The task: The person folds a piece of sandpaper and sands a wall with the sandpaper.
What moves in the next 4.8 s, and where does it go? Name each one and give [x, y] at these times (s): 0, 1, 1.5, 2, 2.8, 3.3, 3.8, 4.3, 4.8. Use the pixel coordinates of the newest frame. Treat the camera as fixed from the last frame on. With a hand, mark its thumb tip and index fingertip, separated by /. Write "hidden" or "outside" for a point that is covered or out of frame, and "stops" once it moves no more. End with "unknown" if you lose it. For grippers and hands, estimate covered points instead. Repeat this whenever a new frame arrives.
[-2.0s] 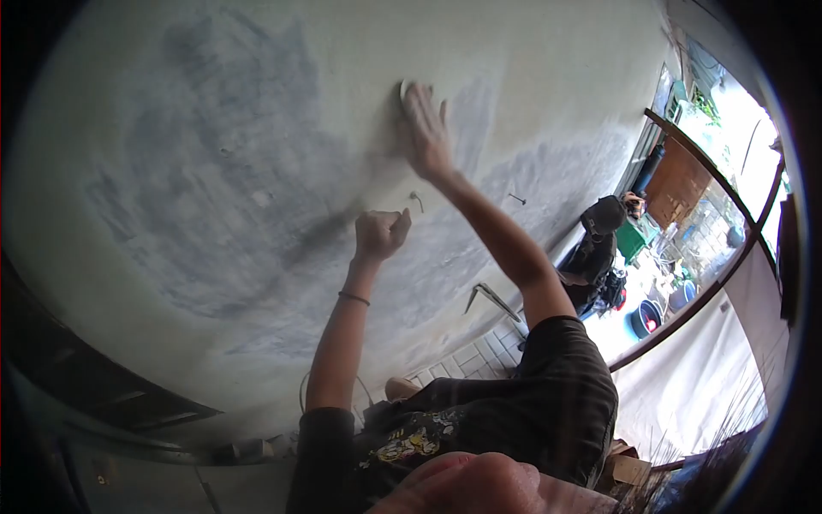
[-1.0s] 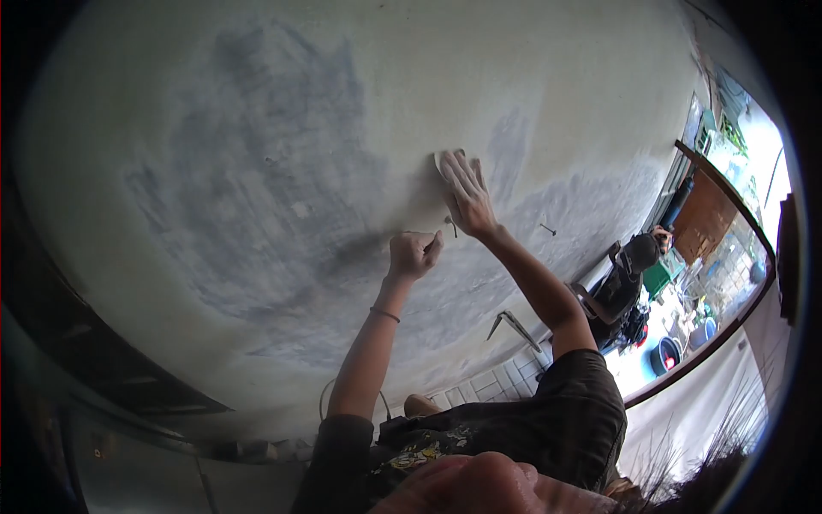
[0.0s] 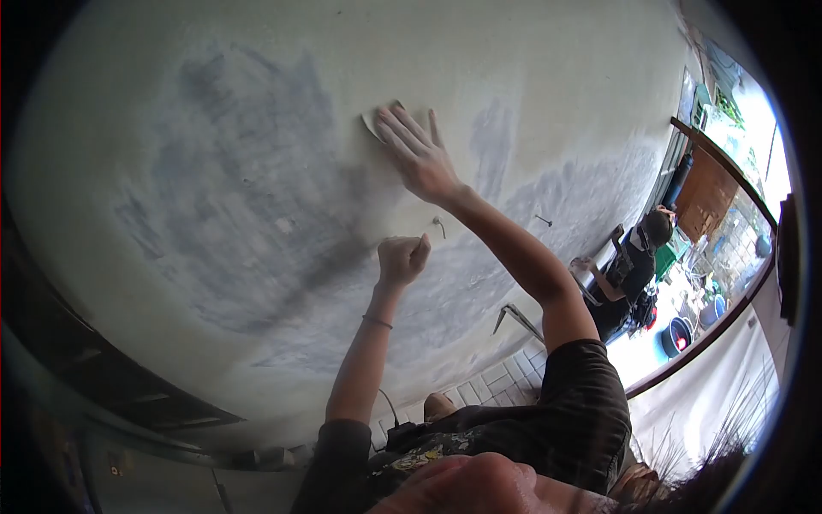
small piece of sandpaper: [381, 120] [411, 153] [406, 156] [373, 122] [398, 153] [414, 165] [403, 174] [376, 157] [342, 144]
right hand: [396, 151]/[377, 120] [426, 174]/[412, 162] [435, 174]/[408, 161] [408, 146]/[379, 129] [418, 176]/[407, 153] [431, 187]/[420, 166] [424, 196]/[409, 176] [392, 185]/[379, 161] [364, 171]/[350, 146]

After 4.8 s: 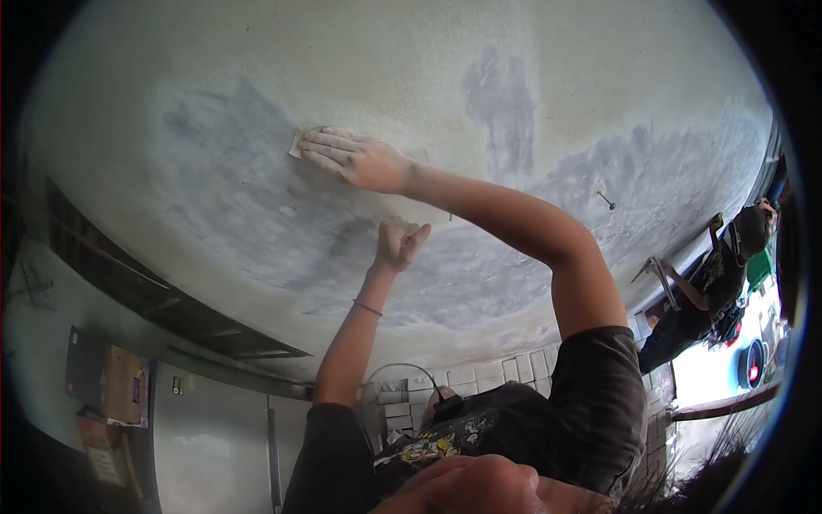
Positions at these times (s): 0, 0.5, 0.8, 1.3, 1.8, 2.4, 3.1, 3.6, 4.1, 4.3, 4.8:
small piece of sandpaper: [302, 144] [347, 142] [362, 148] [301, 138] [393, 154] [432, 163] [377, 163] [300, 149] [288, 153] [327, 165] [292, 162]
left hand: [429, 225]/[408, 244] [429, 221]/[408, 242] [429, 224]/[410, 244] [431, 220]/[412, 243] [425, 212]/[410, 236] [428, 220]/[412, 242] [426, 219]/[410, 241] [425, 217]/[409, 241] stops
right hand: [335, 162]/[307, 145] [375, 168]/[351, 146] [391, 170]/[365, 154] [333, 163]/[307, 143] [420, 176]/[399, 157] [455, 187]/[434, 168] [407, 185]/[380, 166] [333, 170]/[307, 152] [327, 177]/[298, 161] [360, 186]/[333, 167] [325, 183]/[296, 169]

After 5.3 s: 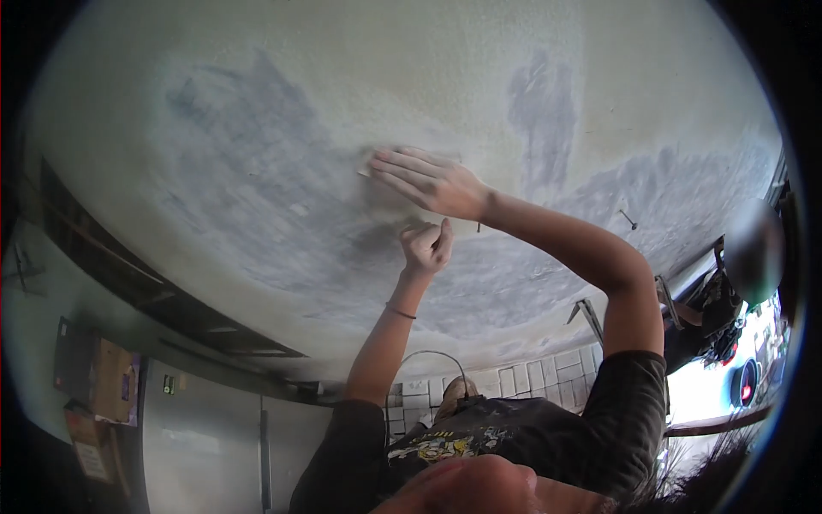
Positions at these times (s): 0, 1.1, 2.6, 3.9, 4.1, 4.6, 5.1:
small piece of sandpaper: [372, 164] [420, 160] [320, 137] [337, 141] [295, 140] [442, 161] [380, 152]
right hand: [406, 189]/[377, 167] [453, 184]/[425, 168] [356, 159]/[322, 142] [373, 167]/[342, 146] [331, 164]/[299, 144] [468, 190]/[441, 166] [418, 180]/[387, 157]

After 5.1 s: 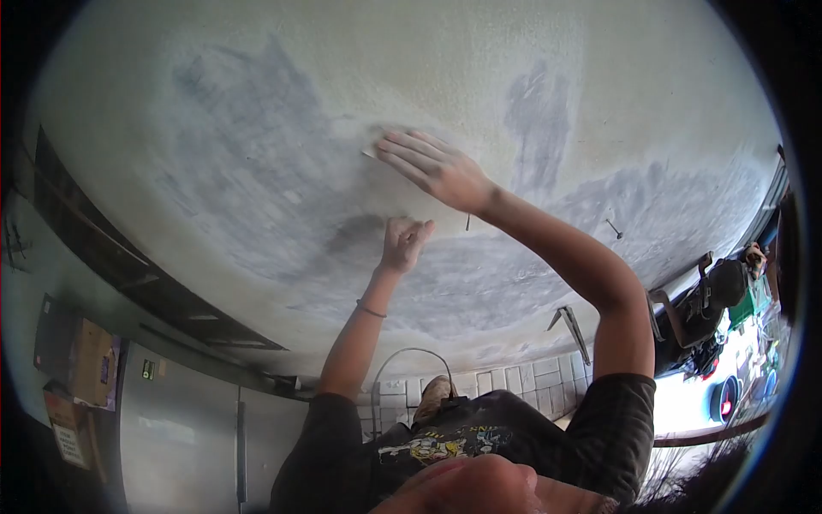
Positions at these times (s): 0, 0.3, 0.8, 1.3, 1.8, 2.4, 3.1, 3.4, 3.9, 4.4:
small piece of sandpaper: [378, 145] [365, 145] [396, 155] [323, 131] [324, 124] [425, 145] [452, 165] [322, 127] [400, 157] [278, 137]
right hand: [412, 175]/[384, 150] [399, 177]/[373, 151] [430, 184]/[406, 161] [358, 158]/[329, 138] [357, 152]/[328, 129] [451, 174]/[425, 148] [475, 196]/[452, 169] [352, 157]/[325, 132] [435, 183]/[405, 160] [308, 159]/[281, 142]

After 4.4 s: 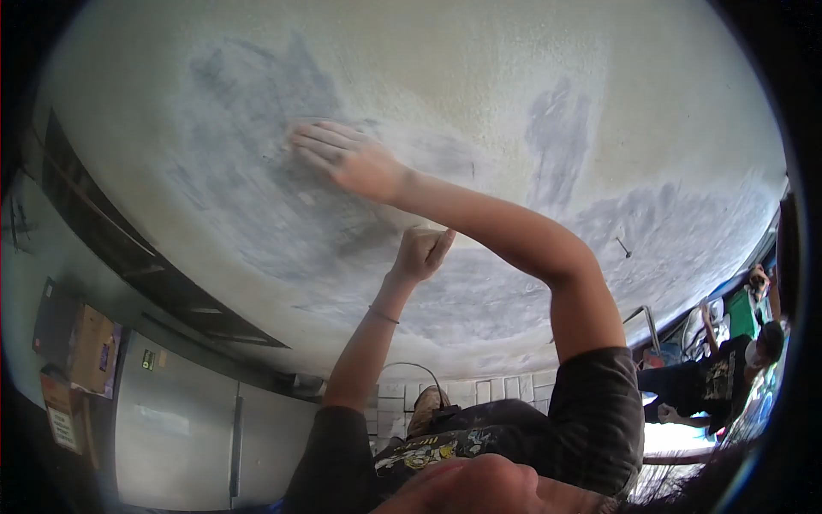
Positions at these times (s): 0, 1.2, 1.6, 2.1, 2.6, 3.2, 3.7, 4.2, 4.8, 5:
small piece of sandpaper: [297, 137] [320, 141] [517, 186] [243, 127] [476, 187] [236, 158] [480, 176] [538, 262] [569, 318] [575, 331]
right hand: [326, 162]/[299, 143] [353, 159]/[318, 142] [539, 213]/[520, 193] [276, 150]/[246, 135] [504, 208]/[484, 190] [265, 182]/[237, 167] [512, 198]/[485, 185] [576, 434]/[585, 433] [558, 433]/[558, 435] [580, 332]/[574, 329]

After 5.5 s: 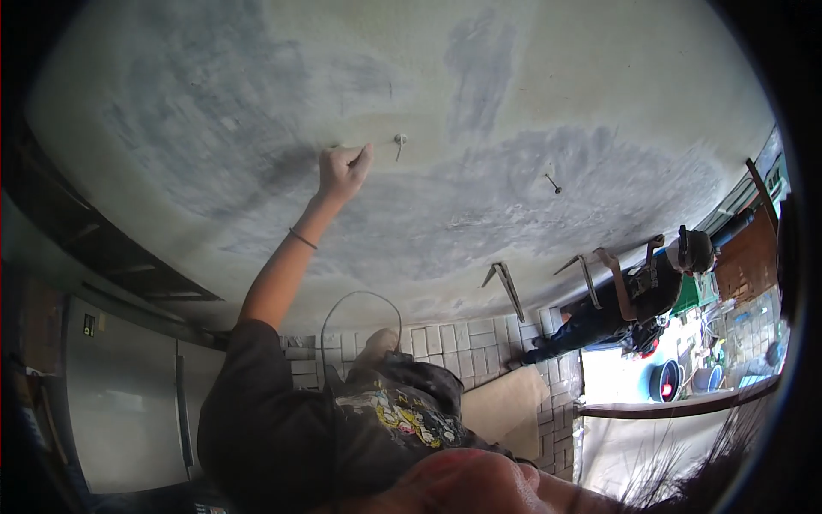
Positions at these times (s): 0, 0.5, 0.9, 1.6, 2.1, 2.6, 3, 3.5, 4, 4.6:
small piece of sandpaper: [491, 289] [478, 308] [467, 322] [463, 377] [459, 411] [453, 407] [458, 408] [468, 389] [467, 393] [465, 398]
left hand: [370, 145]/[353, 167] [369, 143]/[354, 166] [372, 147]/[354, 169] [358, 154]/[416, 140] [358, 143]/[412, 138] [345, 141]/[405, 133] [368, 168]/[400, 161] [369, 171]/[393, 142] stops
right hand: [477, 373]/[473, 387] [476, 359]/[472, 366] [469, 323]/[469, 323] [466, 413]/[460, 420] [463, 406]/[455, 413] [456, 400]/[448, 409] [460, 401]/[453, 412] [469, 382]/[464, 388] [456, 397]/[453, 402] [468, 393]/[465, 398]

